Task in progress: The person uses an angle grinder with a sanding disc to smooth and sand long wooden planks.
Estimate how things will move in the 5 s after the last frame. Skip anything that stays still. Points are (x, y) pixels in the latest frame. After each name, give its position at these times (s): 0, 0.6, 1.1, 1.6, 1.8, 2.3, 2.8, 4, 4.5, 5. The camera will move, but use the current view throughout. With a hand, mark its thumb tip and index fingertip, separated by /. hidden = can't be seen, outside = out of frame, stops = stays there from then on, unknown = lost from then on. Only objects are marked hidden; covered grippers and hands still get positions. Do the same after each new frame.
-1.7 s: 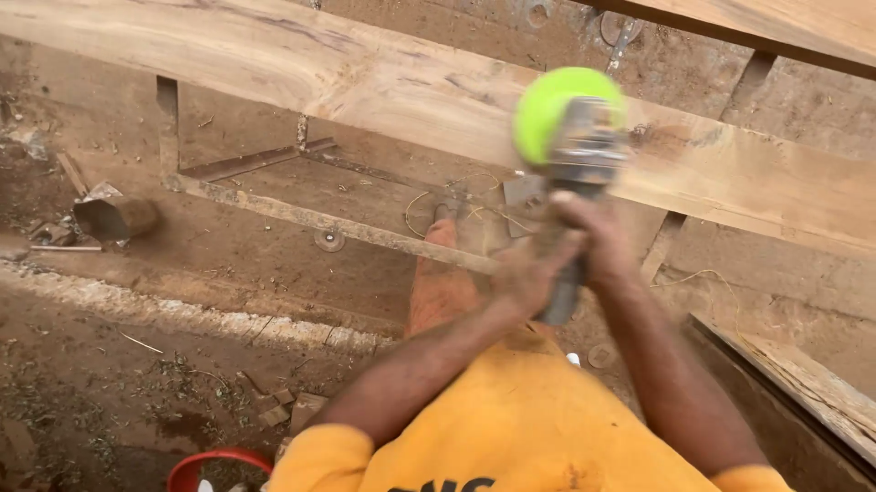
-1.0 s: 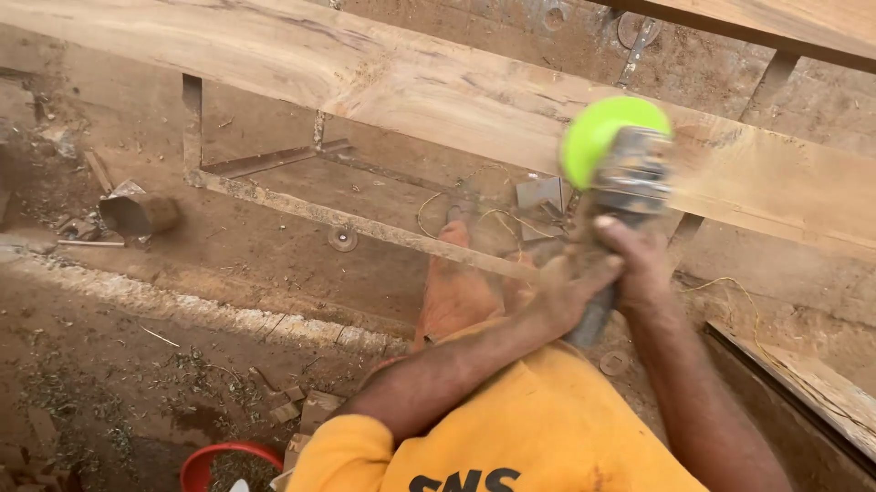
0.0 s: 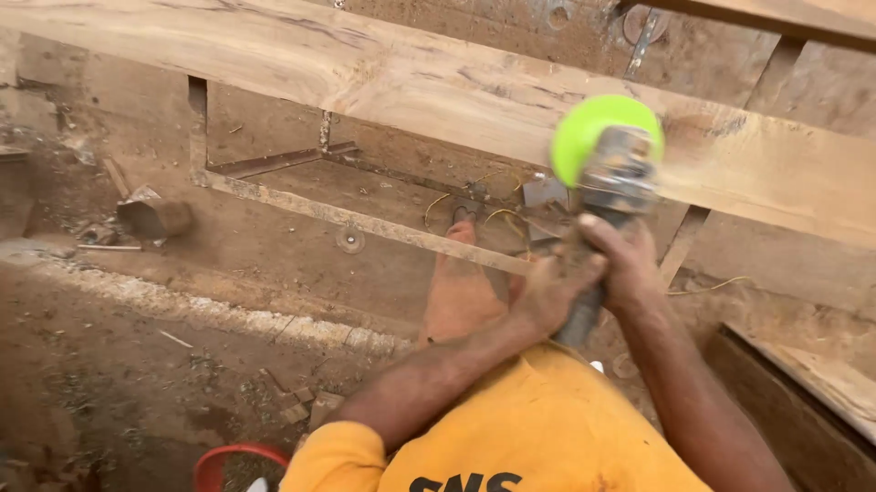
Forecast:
angle grinder with green sanding disc: (612, 186) (577, 180) (526, 154) (626, 148) (673, 176) (503, 115) (533, 152) (494, 175) (685, 199) (628, 195)
left hand: (595, 262)/(599, 272) (568, 256)/(583, 264) (525, 228)/(544, 244) (616, 228)/(617, 238) (652, 248)/(631, 246) (503, 191)/(524, 212) (527, 226)/(543, 245) (496, 247)/(523, 250) (666, 266)/(661, 273) (625, 270)/(628, 279)
right hand: (588, 221)/(587, 207) (557, 223)/(559, 209) (503, 194)/(518, 178) (597, 181)/(593, 178) (638, 190)/(636, 183) (478, 152)/(507, 126) (506, 191)/(520, 176) (475, 217)/(503, 190) (665, 223)/(653, 209) (615, 228)/(610, 218)

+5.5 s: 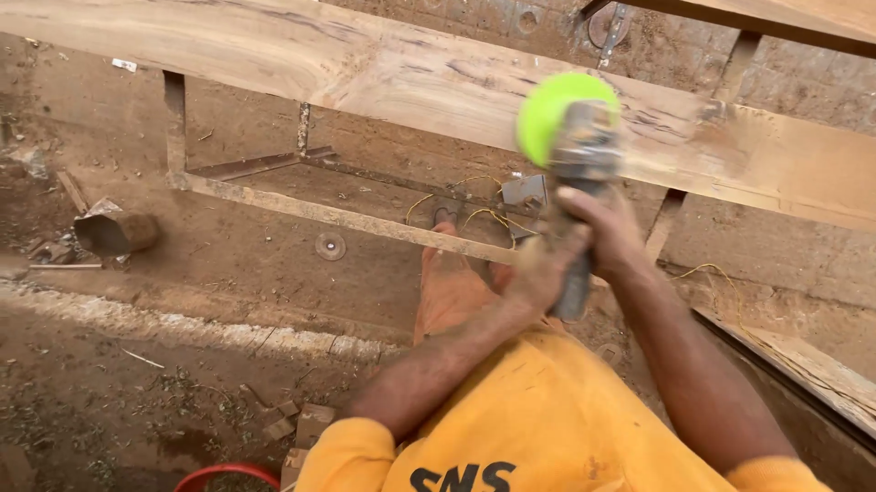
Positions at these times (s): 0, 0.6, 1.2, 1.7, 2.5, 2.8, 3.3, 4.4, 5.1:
angle grinder with green sanding disc: (580, 161) (607, 141) (702, 174) (789, 190) (672, 172) (631, 153) (748, 187) (532, 196) (680, 217)
left hand: (581, 233)/(581, 243) (608, 210)/(612, 218) (692, 240)/(680, 256) (768, 250)/(740, 265) (668, 242)/(662, 255) (631, 223)/(636, 232) (720, 256)/(704, 263) (553, 253)/(571, 261) (661, 286)/(649, 295)
right hand: (563, 195)/(563, 181) (594, 176)/(590, 159) (685, 205)/(667, 198) (774, 205)/(753, 198) (657, 206)/(640, 195) (622, 194)/(614, 172) (723, 212)/(702, 206) (533, 234)/(540, 204) (660, 246)/(654, 228)

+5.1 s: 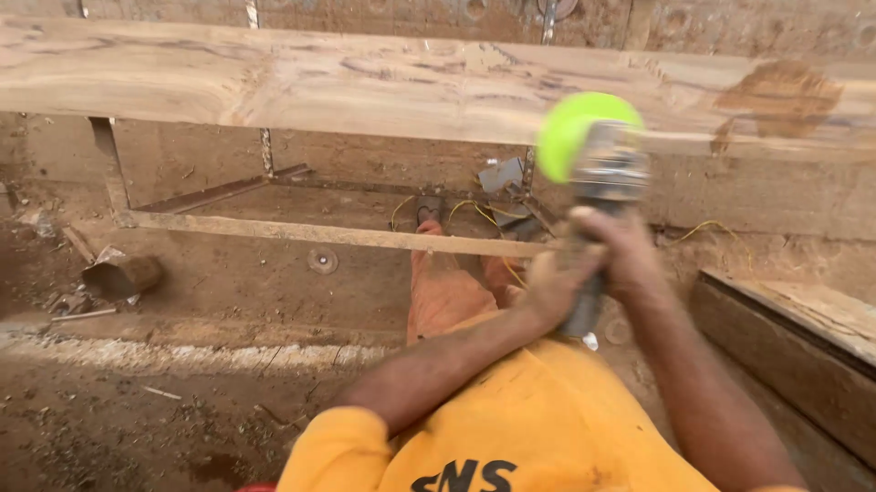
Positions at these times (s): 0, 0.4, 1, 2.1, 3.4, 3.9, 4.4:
angle grinder with green sanding disc: (604, 182) (548, 188) (590, 183) (512, 183) (386, 193) (690, 275) (764, 373)
left hand: (597, 255)/(596, 266) (554, 260)/(567, 271) (587, 259)/(592, 270) (519, 256)/(537, 268) (400, 249)/(441, 238) (612, 287)/(576, 261) (539, 111)/(490, 40)
right hand: (579, 214)/(583, 197) (532, 230)/(537, 219) (566, 220)/(566, 213) (510, 213)/(514, 195) (368, 232)/(391, 206) (688, 304)/(675, 273) (763, 397)/(732, 355)

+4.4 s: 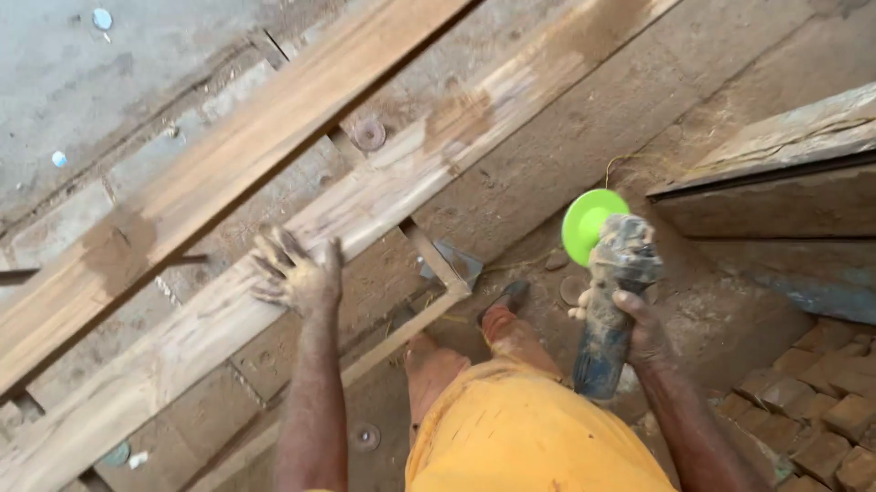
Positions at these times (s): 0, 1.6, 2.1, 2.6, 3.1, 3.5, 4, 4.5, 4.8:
angle grinder with green sanding disc: (613, 273) (793, 71) outside outside outside outside outside outside outside
right hand: (619, 294)/(593, 276) (814, 76)/(758, 83) outside outside outside outside outside outside outside

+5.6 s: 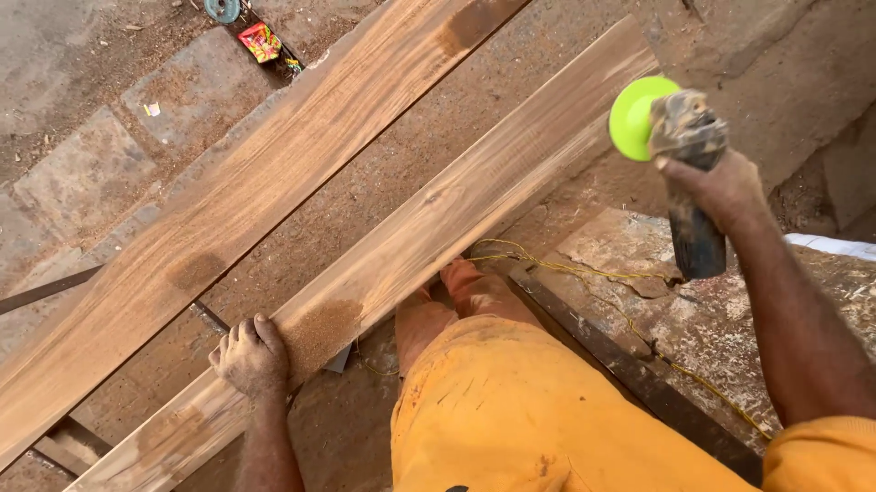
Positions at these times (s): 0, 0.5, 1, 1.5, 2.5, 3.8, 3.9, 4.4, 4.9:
angle grinder with green sanding disc: (683, 150) (700, 135) (662, 156) (706, 119) (546, 200) (543, 239) (480, 287) (488, 293) (469, 304)
right hand: (671, 156)/(701, 155) (671, 155)/(695, 155) (637, 178)/(662, 176) (682, 137)/(703, 143) (528, 233)/(552, 202) (522, 270)/(552, 241) (476, 320)/(504, 273) (486, 323)/(511, 284) (466, 334)/(495, 286)

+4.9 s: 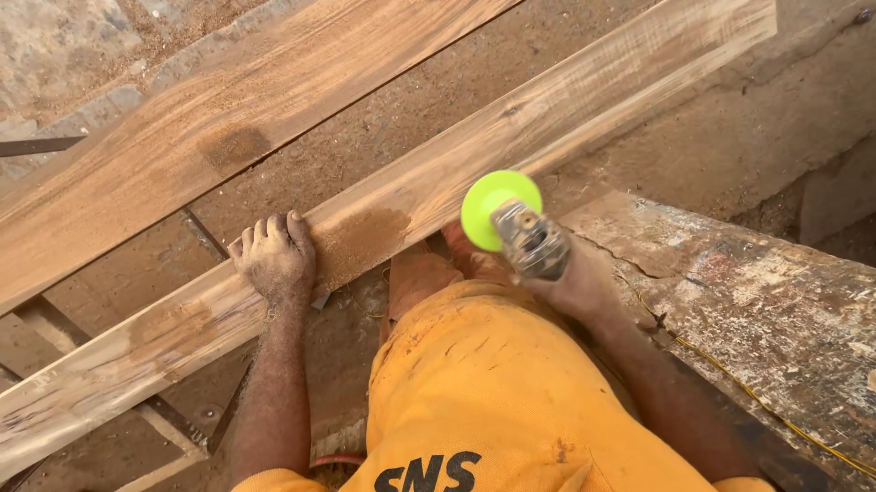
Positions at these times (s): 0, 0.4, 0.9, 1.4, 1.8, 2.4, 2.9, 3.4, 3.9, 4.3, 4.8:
angle grinder with green sanding disc: (528, 243) (575, 212) (673, 149) (733, 120) (768, 109) (776, 113) (724, 132) (648, 134) (395, 148) (391, 242) (344, 316)
left hand: (291, 211)/(283, 218) (289, 211)/(281, 219) (292, 210)/(283, 219) (288, 210)/(281, 220) (290, 216)/(284, 225) (280, 215)/(273, 223) (288, 205)/(281, 212) (381, 262)/(349, 245) (497, 252)/(433, 214) (493, 287)/(411, 273) (412, 335)/(371, 354)
right hand: (524, 272)/(556, 230) (554, 246)/(581, 220) (646, 177)/(674, 173) (706, 145)/(727, 150) (731, 131)/(750, 135) (747, 129)/(769, 133) (703, 157)/(724, 152) (661, 143)/(639, 132) (409, 175)/(398, 147) (421, 274)/(394, 261) (389, 359)/(358, 319)

